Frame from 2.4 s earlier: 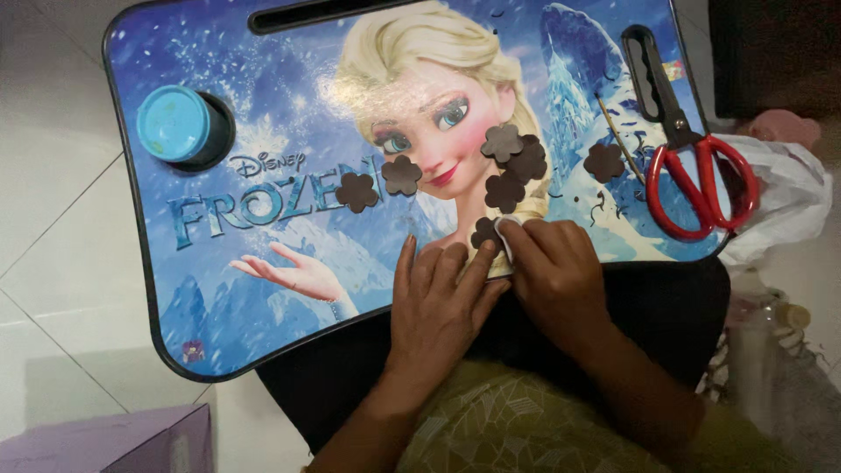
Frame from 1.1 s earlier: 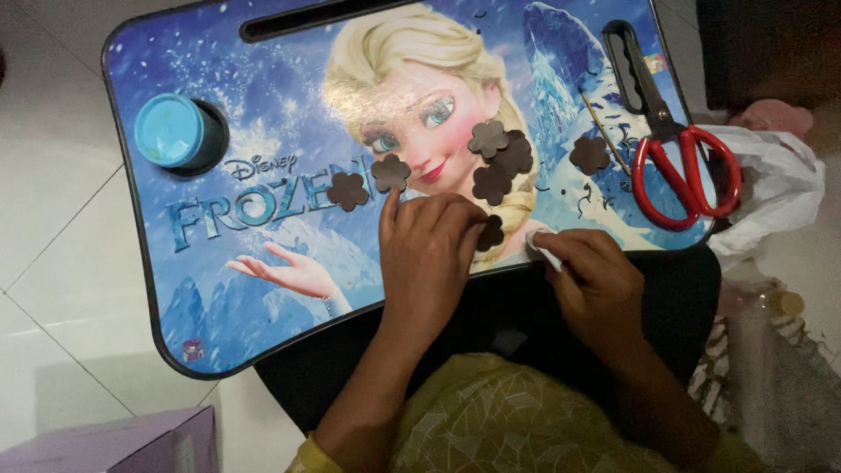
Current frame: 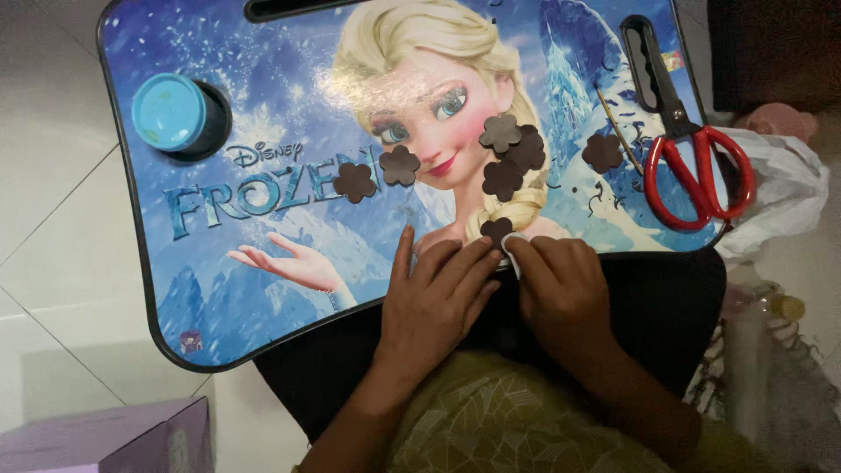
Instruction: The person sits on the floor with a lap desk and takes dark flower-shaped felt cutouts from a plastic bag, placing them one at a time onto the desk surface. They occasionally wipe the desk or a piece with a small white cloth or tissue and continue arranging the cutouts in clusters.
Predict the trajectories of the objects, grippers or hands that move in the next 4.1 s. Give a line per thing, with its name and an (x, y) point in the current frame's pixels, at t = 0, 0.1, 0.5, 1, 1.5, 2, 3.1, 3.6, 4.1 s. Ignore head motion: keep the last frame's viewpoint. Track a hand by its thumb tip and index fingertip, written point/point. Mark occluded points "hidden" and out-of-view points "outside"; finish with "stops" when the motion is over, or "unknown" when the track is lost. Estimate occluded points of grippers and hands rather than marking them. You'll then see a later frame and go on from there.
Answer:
white tissue: (510, 250) (511, 253) (497, 236) (489, 221) (495, 229) (521, 206) (529, 234) (529, 240) (547, 270)
dark flower cutout: (495, 233) (498, 233) (497, 228) (497, 227) (497, 226) (495, 223) (514, 220) stops
left hand: (492, 287)/(495, 250) (493, 291)/(493, 252) (495, 293)/(492, 255) (497, 289)/(491, 253) (496, 291)/(493, 251) (510, 280)/(504, 236) (512, 240)/(513, 212) (508, 239)/(511, 210) (506, 236)/(498, 192)
right hand: (530, 270)/(515, 243) (529, 268)/(514, 243) (513, 254)/(497, 231) (502, 262)/(489, 227) (503, 258)/(490, 222) (532, 226)/(520, 195) (541, 256)/(532, 226) (541, 256)/(530, 227) (566, 291)/(549, 262)

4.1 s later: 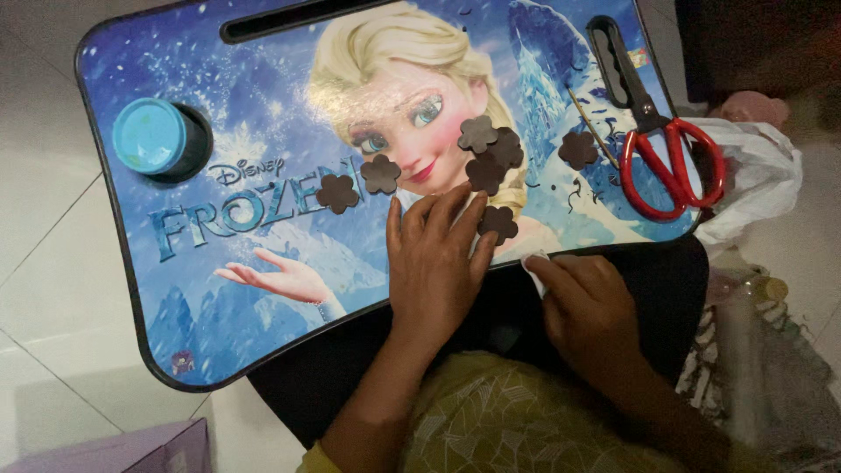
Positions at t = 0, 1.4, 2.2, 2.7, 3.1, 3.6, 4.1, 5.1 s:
white tissue: (534, 269) (752, 300) (723, 337) (662, 313) (598, 288) (490, 245) (509, 241) (545, 233)
dark flower cutout: (498, 225) (444, 148) stops
dark flower cutout: (380, 175) (403, 221) (409, 222) (451, 227) (453, 223) (454, 223) (447, 225) (471, 227)
small plastic bottle with yellow cap: (742, 300) (728, 299) (722, 288) (724, 291) (726, 294) (731, 299) stops
left hand: (491, 238)/(480, 196) (410, 242)/(411, 228) (412, 244)/(413, 229) (447, 254)/(447, 225) (439, 246)/(432, 236) (447, 236)/(420, 219) (451, 238)/(427, 218) (469, 263)/(461, 245)
right hand: (553, 288)/(534, 261) (736, 322)/(758, 298) (784, 333)/(782, 337) (740, 302)/(753, 306) (749, 281)/(747, 284) (489, 246)/(485, 221) (469, 239)/(446, 213) (541, 225)/(541, 212)

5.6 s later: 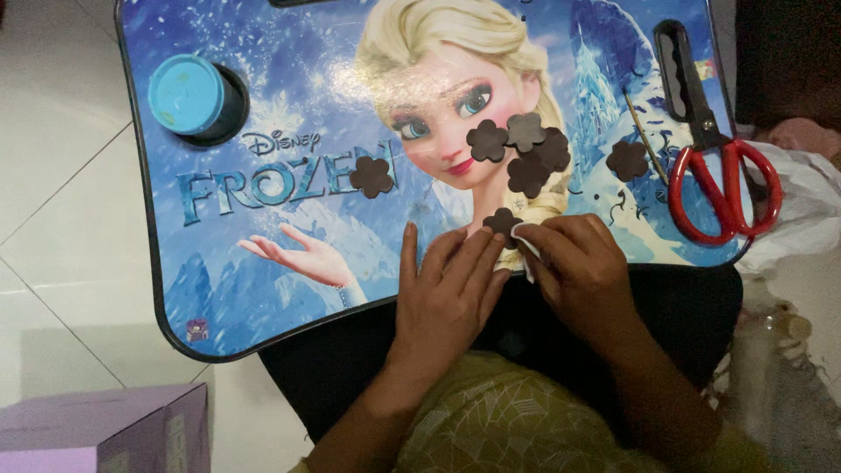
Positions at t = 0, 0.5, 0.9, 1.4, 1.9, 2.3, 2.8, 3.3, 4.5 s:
white tissue: (524, 246) (519, 254) (544, 255) (566, 267) (584, 258) (565, 263) (502, 247) (512, 251) (552, 231)
dark flower cutout: (502, 227) (503, 226) (503, 228) (503, 228) (556, 135) stops
dark flower cutout: (372, 176) (372, 176) (372, 176) (372, 176) (443, 210) (499, 237) stops
left hand: (503, 274)/(498, 233) (502, 273)/(496, 234) (502, 275)/(497, 234) (505, 275)/(491, 232) (426, 192)/(380, 146) (509, 279)/(490, 218) (498, 281)/(480, 230) (501, 283)/(484, 233) (508, 285)/(486, 230)
right hand: (525, 250)/(523, 229) (522, 255)/(518, 234) (539, 255)/(541, 233) (568, 268)/(569, 243) (581, 253)/(589, 236) (563, 260)/(568, 243) (515, 277)/(503, 244) (523, 269)/(515, 245) (548, 236)/(547, 213)

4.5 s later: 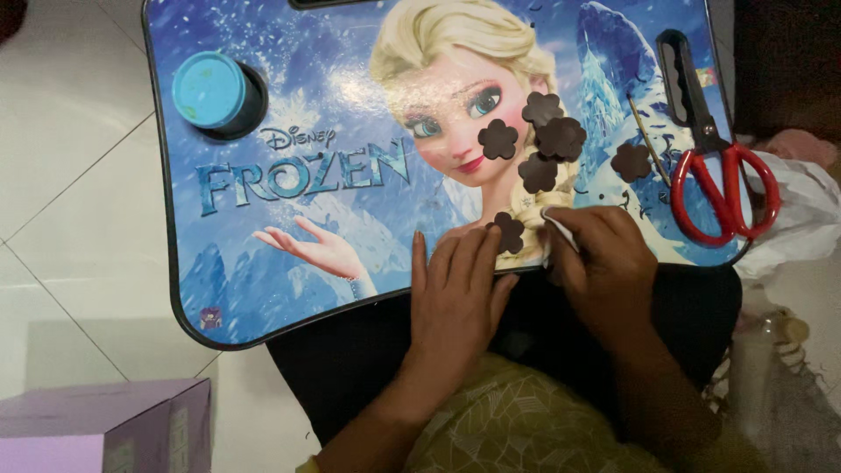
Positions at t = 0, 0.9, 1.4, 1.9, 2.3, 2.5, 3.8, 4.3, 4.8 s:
white tissue: (556, 231) (510, 228) (525, 236) (509, 238) (556, 257) (565, 261) (520, 237) (546, 224) (502, 226)
dark flower cutout: (506, 233) (510, 213) (511, 214) (511, 212) (513, 208) (513, 209) (505, 232) stops
left hand: (513, 284)/(493, 229) (489, 225)/(501, 195) (492, 228)/(499, 202) (491, 221)/(497, 199) (499, 219)/(502, 182) (502, 217)/(510, 187) (509, 281)/(507, 242) (508, 283)/(507, 243) (508, 283)/(502, 246)
right hand: (552, 236)/(552, 214) (522, 253)/(510, 227) (529, 254)/(525, 234) (520, 261)/(510, 236) (557, 261)/(558, 241) (568, 259)/(571, 243) (535, 262)/(526, 234) (546, 238)/(541, 211) (520, 257)/(504, 224)

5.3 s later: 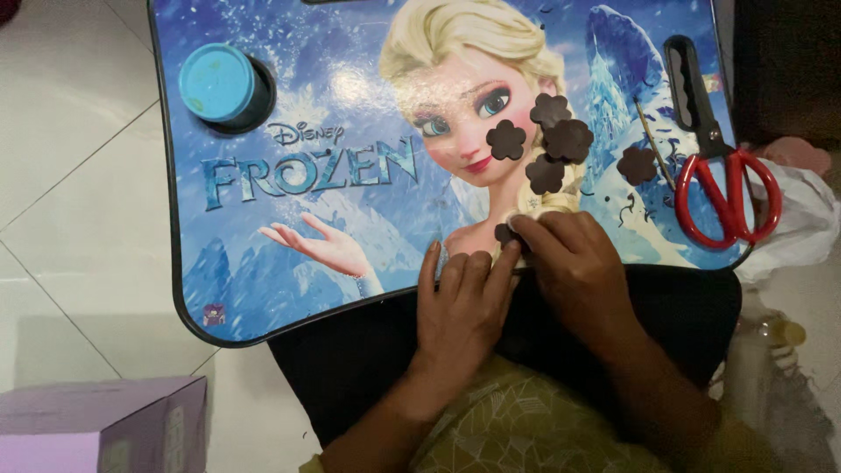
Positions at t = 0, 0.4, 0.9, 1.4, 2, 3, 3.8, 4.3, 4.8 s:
white tissue: (518, 242) (528, 253) (509, 252) (519, 258) (555, 278) hidden hidden hidden hidden
dark flower cutout: (510, 235) (520, 238) (516, 235) (516, 238) (514, 243) (463, 155) (441, 156) (461, 154) hidden
bunch of dark flower cutouts: hidden hidden hidden hidden hidden hidden (708, 219) (725, 218) outside
left hand: (513, 282)/(511, 242) (502, 250)/(515, 209) (504, 236)/(503, 224) (506, 236)/(506, 222) (504, 241)/(509, 227) (484, 206)/(484, 158) (469, 209)/(467, 169) (492, 208)/(491, 166) (522, 195)/(516, 153)
right hand: (529, 248)/(520, 219) (538, 266)/(531, 242) (524, 278)/(509, 252) (539, 280)/(524, 254) (558, 293)/(552, 270) (691, 246)/(708, 224) (673, 230)/(700, 208) (698, 226)/(718, 200) (815, 233)/(814, 222)

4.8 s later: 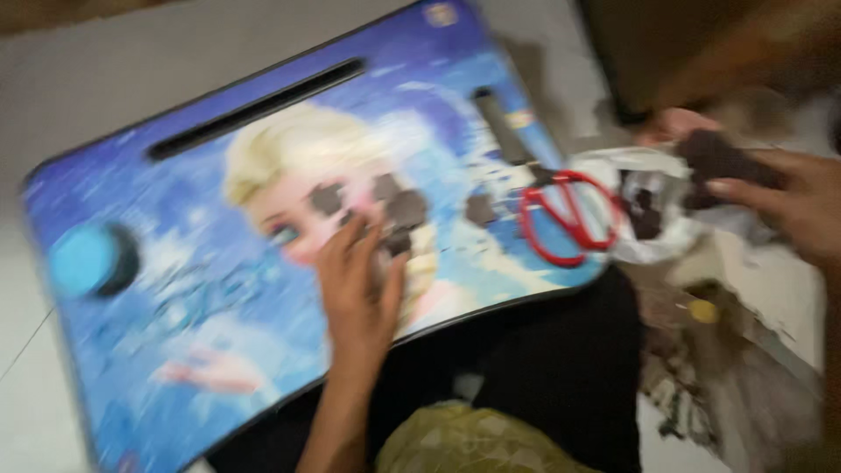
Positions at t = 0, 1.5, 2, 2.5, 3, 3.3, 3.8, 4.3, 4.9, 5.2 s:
white tissue: hidden (426, 251) (437, 265) (477, 290) (510, 314) (491, 332) (483, 330) (413, 288) stops
bunch of dark flower cutouts: (720, 168) (236, 306) (252, 311) (252, 311) (278, 294) (274, 297) (268, 309) stops
dark flower cutout: hidden hidden (367, 301) (394, 247) (398, 234) stops
left hand: (402, 256)/(377, 225) (331, 278)/(318, 268) (340, 295)/(327, 266) (409, 273)/(395, 242) (295, 300)/(251, 284) (286, 307)/(251, 296) (402, 300)/(394, 277) (390, 306)/(379, 288) stops
right hand: (710, 192)/(711, 179) (412, 236)/(416, 216) (435, 269)/(427, 230) (501, 277)/(510, 276) (522, 273)/(514, 274) (491, 298)/(485, 288) (481, 306)/(471, 291) (415, 290)/(406, 271) (408, 290)/(399, 278) (404, 288)/(399, 276)

